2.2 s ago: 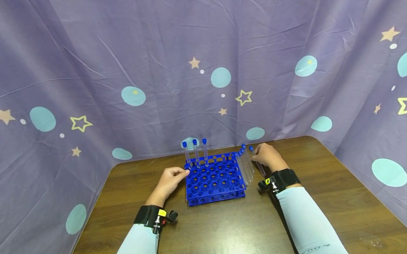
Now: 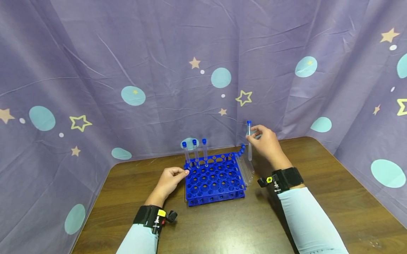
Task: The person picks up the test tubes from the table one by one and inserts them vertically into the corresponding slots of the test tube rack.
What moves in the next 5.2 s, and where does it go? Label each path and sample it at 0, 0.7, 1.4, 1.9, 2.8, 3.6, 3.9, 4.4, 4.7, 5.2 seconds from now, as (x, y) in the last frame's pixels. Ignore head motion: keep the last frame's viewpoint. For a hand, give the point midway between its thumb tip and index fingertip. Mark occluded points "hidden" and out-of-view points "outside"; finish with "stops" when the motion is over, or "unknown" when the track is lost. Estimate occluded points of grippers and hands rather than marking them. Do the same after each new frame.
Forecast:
clear test tube with blue cap: (250, 140) (237, 137) (216, 144) (215, 151) stops
right hand: (244, 134) (233, 132) (211, 138) (208, 146) (209, 153) (215, 150) (223, 147) (234, 146) (238, 148) (242, 150)

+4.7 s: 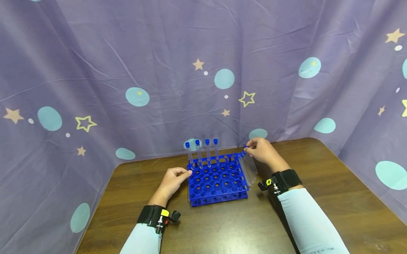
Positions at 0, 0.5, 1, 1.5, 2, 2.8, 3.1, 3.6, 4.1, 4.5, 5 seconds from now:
clear test tube with blue cap: (252, 162) (252, 162) (252, 161) (254, 161) (256, 161) (256, 161) (256, 161) (255, 157) (255, 151) (254, 146) (253, 142)
right hand: (241, 149) (245, 151) (246, 155) (248, 156) (249, 157) (249, 158) (249, 158) (249, 152) (250, 147) (250, 142) (250, 138)

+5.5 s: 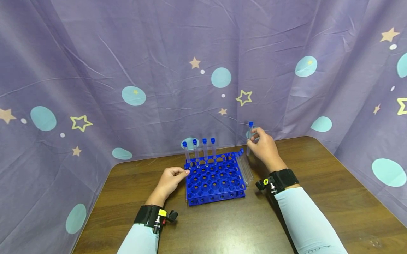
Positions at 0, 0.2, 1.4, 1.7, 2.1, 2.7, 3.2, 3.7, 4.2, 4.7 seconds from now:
clear test tube with blue cap: (249, 140) (249, 140) (244, 135) (236, 136) (227, 143) (224, 149) stops
right hand: (246, 137) (246, 137) (240, 132) (231, 135) (222, 140) (218, 147) (218, 149) (221, 148) (232, 147) (242, 152)

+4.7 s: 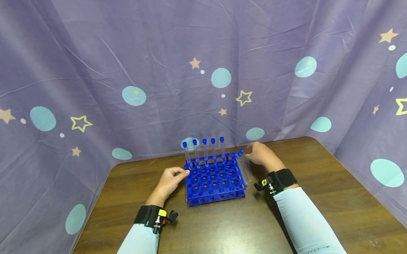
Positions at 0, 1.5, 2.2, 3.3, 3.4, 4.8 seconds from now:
clear test tube with blue cap: (247, 167) (253, 165) (253, 164) (252, 161) (252, 160) (248, 144)
right hand: (242, 152) (244, 160) (244, 160) (244, 156) (244, 154) (244, 139)

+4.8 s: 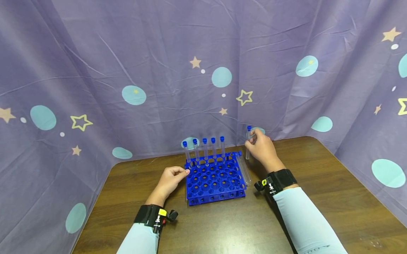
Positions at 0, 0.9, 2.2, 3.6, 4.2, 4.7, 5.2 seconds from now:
clear test tube with blue cap: (248, 143) (244, 137) (232, 148) stops
left hand: (184, 173) (184, 174) (184, 173) (177, 167) (178, 170) stops
right hand: (245, 139) (241, 132) (227, 145) (229, 156) (231, 164) stops

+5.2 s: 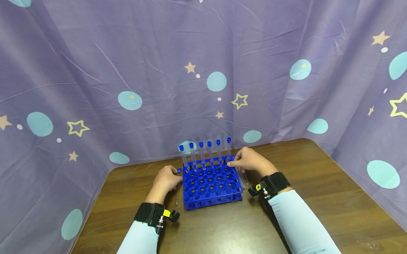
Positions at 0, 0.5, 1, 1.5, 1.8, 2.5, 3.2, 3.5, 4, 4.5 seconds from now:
clear test tube with blue cap: (178, 188) (177, 189) (176, 189) (171, 179) (169, 170) (180, 156) (185, 165) stops
left hand: (174, 176) (174, 178) (173, 178) (166, 167) (161, 158) (169, 149) (179, 158) (181, 161) (181, 163) (181, 166)

